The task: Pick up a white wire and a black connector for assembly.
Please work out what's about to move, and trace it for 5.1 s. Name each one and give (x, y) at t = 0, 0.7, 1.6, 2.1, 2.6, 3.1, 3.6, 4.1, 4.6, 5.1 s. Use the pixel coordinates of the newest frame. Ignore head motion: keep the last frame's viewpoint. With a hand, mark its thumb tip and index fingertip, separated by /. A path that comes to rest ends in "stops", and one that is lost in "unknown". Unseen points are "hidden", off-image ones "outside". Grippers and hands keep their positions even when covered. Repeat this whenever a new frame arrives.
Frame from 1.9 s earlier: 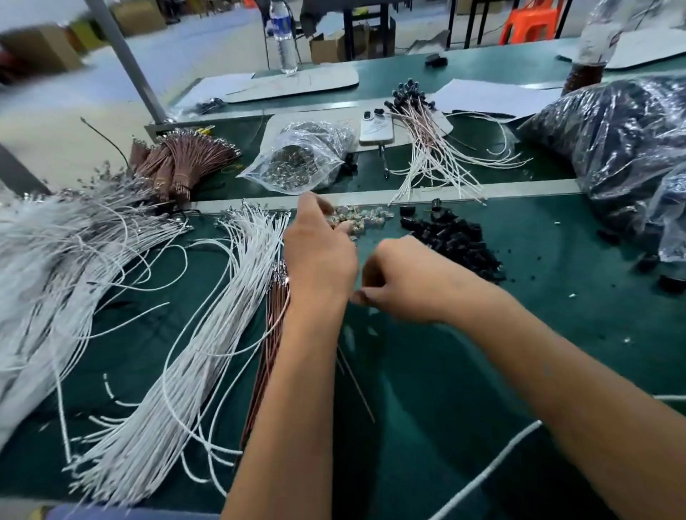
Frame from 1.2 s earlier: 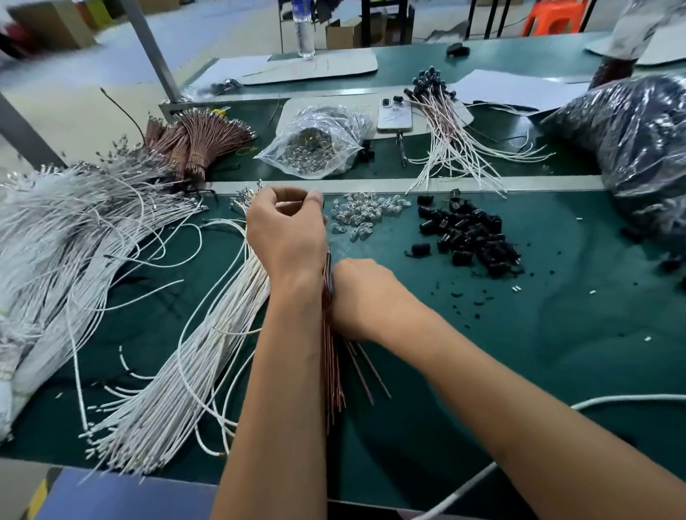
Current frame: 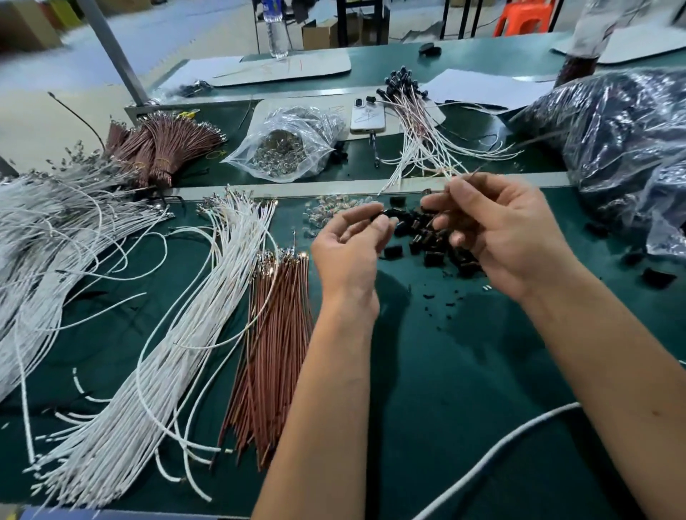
small black connector: (386, 217) (416, 228) (445, 246) (410, 219) (404, 215) (423, 214) (420, 214) (236, 213) (374, 222) (424, 227)
brown wire: (472, 174) (533, 204) (492, 181) (357, 206) (391, 206) (447, 324) (451, 309) (316, 326) (332, 350) (430, 324)
white wire: hidden hidden hidden hidden hidden hidden hidden hidden (406, 147) (437, 244)
left hand: (388, 228)/(383, 215) (412, 239)/(410, 227) (453, 259)/(446, 242) (421, 226)/(413, 219) (402, 219)/(398, 210) (430, 231)/(422, 208) (428, 228)/(418, 214) (249, 215)/(230, 211) (373, 237)/(381, 221) (434, 236)/(423, 225)
right hand: (451, 183)/(445, 189) (445, 217)/(452, 213) (439, 220)/(419, 230) (423, 230)/(424, 237) (414, 243)/(418, 258) (412, 255)/(415, 268) (422, 244)/(427, 257) (255, 230)/(284, 237) (398, 76)/(399, 88) (473, 200)/(479, 215)

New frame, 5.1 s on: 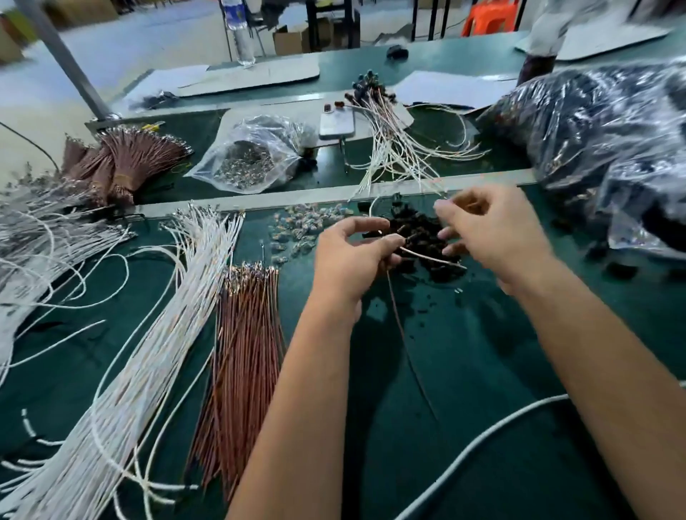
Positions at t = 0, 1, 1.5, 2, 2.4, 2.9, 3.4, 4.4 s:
small black connector: (390, 234) (410, 249) (403, 236) (409, 239) (398, 236) (405, 233) (412, 250) (414, 247)
brown wire: (402, 332) (393, 347) (405, 343) (404, 346) (415, 344) (415, 348) (395, 358) (376, 353)
white wire: (405, 250) (447, 170) (443, 178) (436, 186) (437, 186) (439, 184) (446, 185) (438, 197)
left hand: (401, 243)/(389, 232) (414, 269)/(407, 249) (409, 252)/(398, 239) (420, 253)/(402, 242) (411, 250)/(397, 235) (409, 247)/(396, 234) (410, 252)/(422, 243) (411, 245)/(421, 241)
right hand: (438, 204)/(445, 219) (433, 216)/(438, 216) (427, 216)/(434, 217) (417, 225)/(427, 227) (418, 230)/(422, 237) (416, 227)/(421, 231) (436, 212)/(434, 225) (435, 210)/(437, 230)

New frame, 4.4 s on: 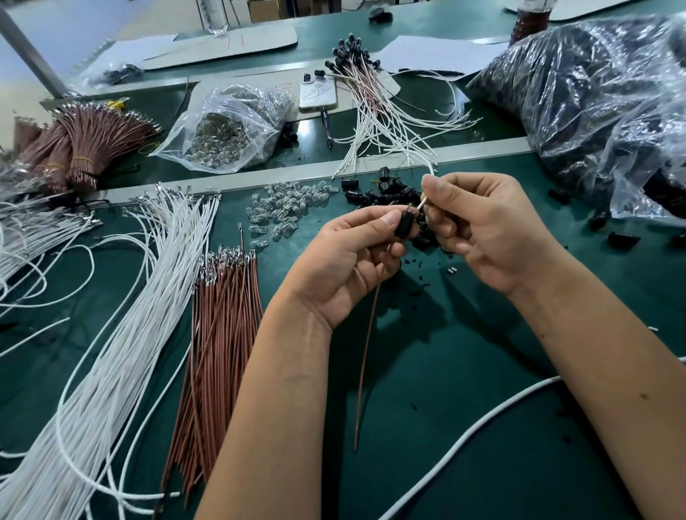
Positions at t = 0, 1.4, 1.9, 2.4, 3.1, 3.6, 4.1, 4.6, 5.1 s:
small black connector: (404, 224) (408, 229) (405, 222) (406, 222) (412, 220) (378, 187) (386, 188) (391, 192) (391, 191)
brown wire: (367, 341) (346, 338) (345, 334) (362, 330) (358, 314) (402, 306) (406, 303) (426, 305) (435, 303)
white wire: (429, 166) (414, 166) (432, 166) (412, 171) (425, 163) (358, 161) (360, 162) (361, 170) (358, 174)
left hand: (400, 221)/(411, 217) (407, 222)/(412, 225) (403, 219)/(404, 220) (406, 221)/(402, 218) (412, 222)/(409, 219) (379, 187)/(384, 182) (390, 191)/(391, 187) (390, 197)/(391, 187) (391, 198)/(389, 187)
right hand: (426, 182)/(428, 205) (419, 197)/(412, 208) (422, 203)/(424, 209) (415, 194)/(409, 214) (426, 187)/(417, 194) (392, 201)/(388, 212) (395, 202)/(391, 212) (404, 200)/(402, 213) (405, 210)/(411, 223)

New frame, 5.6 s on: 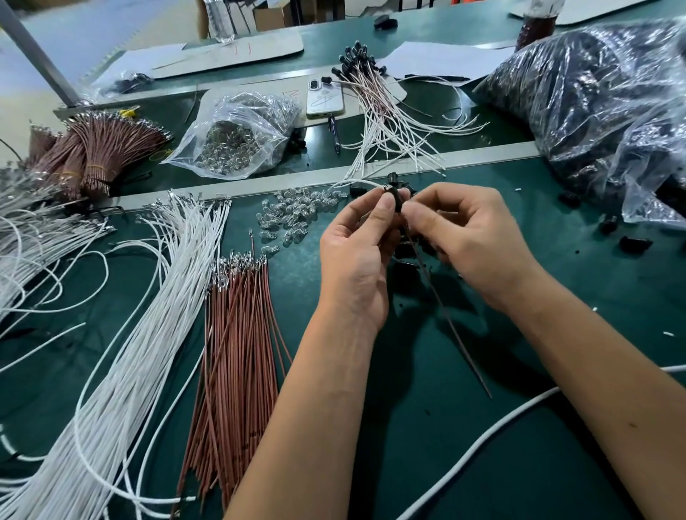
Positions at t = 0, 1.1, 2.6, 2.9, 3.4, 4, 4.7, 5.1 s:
small black connector: (393, 198) (402, 198) (405, 197) (399, 189) (411, 187) (416, 189) (421, 200) (419, 208)
brown wire: (442, 307) (419, 322) (400, 316) (392, 306) (398, 305) (387, 294) (385, 286) (386, 287)
white wire: (364, 182) (415, 257) (421, 356) (422, 355) (412, 358) (361, 373) stops
left hand: (395, 205)/(391, 196) (398, 202)/(399, 193) (411, 213)/(402, 193) (405, 210)/(399, 186) (414, 211)/(410, 186) (416, 208)/(414, 192) (425, 220)/(413, 189) (423, 224)/(416, 202)
right hand: (406, 206)/(406, 225) (405, 236)/(419, 254) (404, 236)/(400, 248) (395, 249)/(401, 261) (402, 229)/(415, 234) (404, 226)/(416, 232) (412, 211)/(416, 209) (414, 220)/(414, 218)

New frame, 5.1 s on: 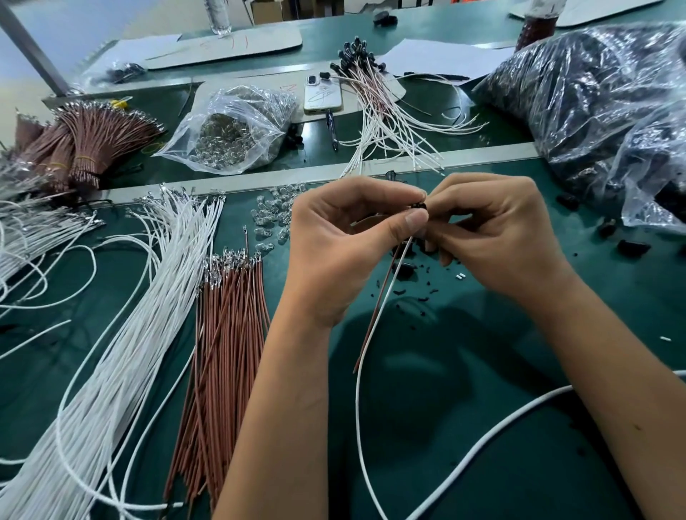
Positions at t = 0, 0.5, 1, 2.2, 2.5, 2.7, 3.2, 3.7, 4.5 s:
small black connector: (419, 207) (422, 214) (410, 230) (414, 207) (412, 208) (414, 208) (419, 210) stops
brown wire: (384, 287) (385, 288) (382, 311) (397, 309) (395, 307) (395, 303) (379, 299) (383, 292) (396, 295)
white wire: (358, 373) (359, 372) (352, 380) (375, 379) (375, 380) (376, 380) (377, 381) (379, 376) (383, 380)
left hand: (423, 223)/(416, 200) (420, 230)/(418, 204) (399, 221)/(400, 218) (423, 228)/(411, 210) (423, 229)/(410, 213) (423, 229)/(412, 205) (429, 235)/(421, 199) (437, 229)/(425, 193) (438, 234)/(428, 198)
right hand: (413, 219)/(413, 217) (413, 221)/(413, 221) (410, 246)/(421, 243) (410, 226)/(414, 229) (409, 225)/(411, 226) (409, 223)/(416, 224) (416, 226)/(419, 232) (410, 219)/(411, 207) (411, 224)/(412, 221)

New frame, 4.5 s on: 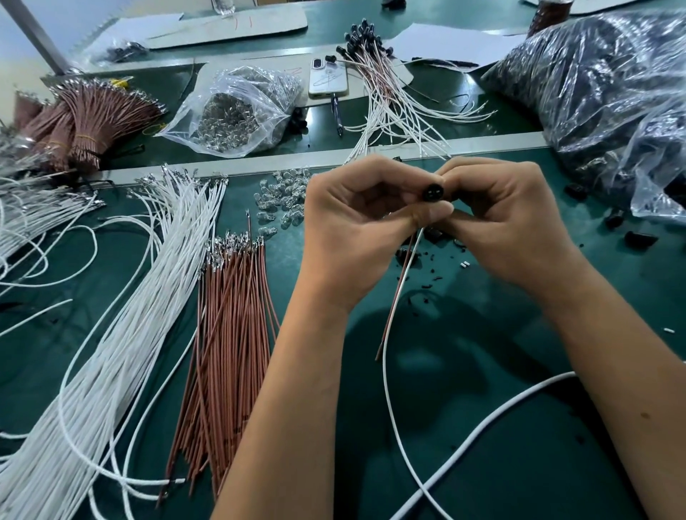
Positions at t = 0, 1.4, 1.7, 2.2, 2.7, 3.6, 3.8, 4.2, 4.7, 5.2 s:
small black connector: (432, 193) (431, 196) (425, 193) (429, 193) (415, 190) (403, 176) (403, 185) (414, 200) (422, 203) (432, 203)
brown wire: (400, 281) (395, 280) (396, 279) (386, 287) (384, 284) (390, 275) (396, 301) (397, 309) (401, 313) (422, 242)
white wire: (385, 365) (391, 366) (393, 367) (390, 367) (387, 367) (399, 356) (399, 362) (389, 372) (393, 373) (360, 370)
left hand: (445, 219)/(436, 181) (445, 210)/(434, 180) (437, 206)/(428, 182) (437, 210)/(427, 175) (430, 211)/(418, 186) (418, 199)/(403, 166) (416, 203)/(399, 187) (420, 223)/(395, 203) (425, 220)/(409, 210) (433, 213)/(434, 228)
right hand: (418, 209)/(418, 206) (418, 201)/(425, 225) (413, 207)/(417, 222) (437, 195)/(427, 202) (426, 190)/(432, 224) (408, 206)/(411, 216) (426, 186)/(413, 175) (419, 190)/(413, 195) (427, 182)/(417, 194) (439, 176)/(425, 198)

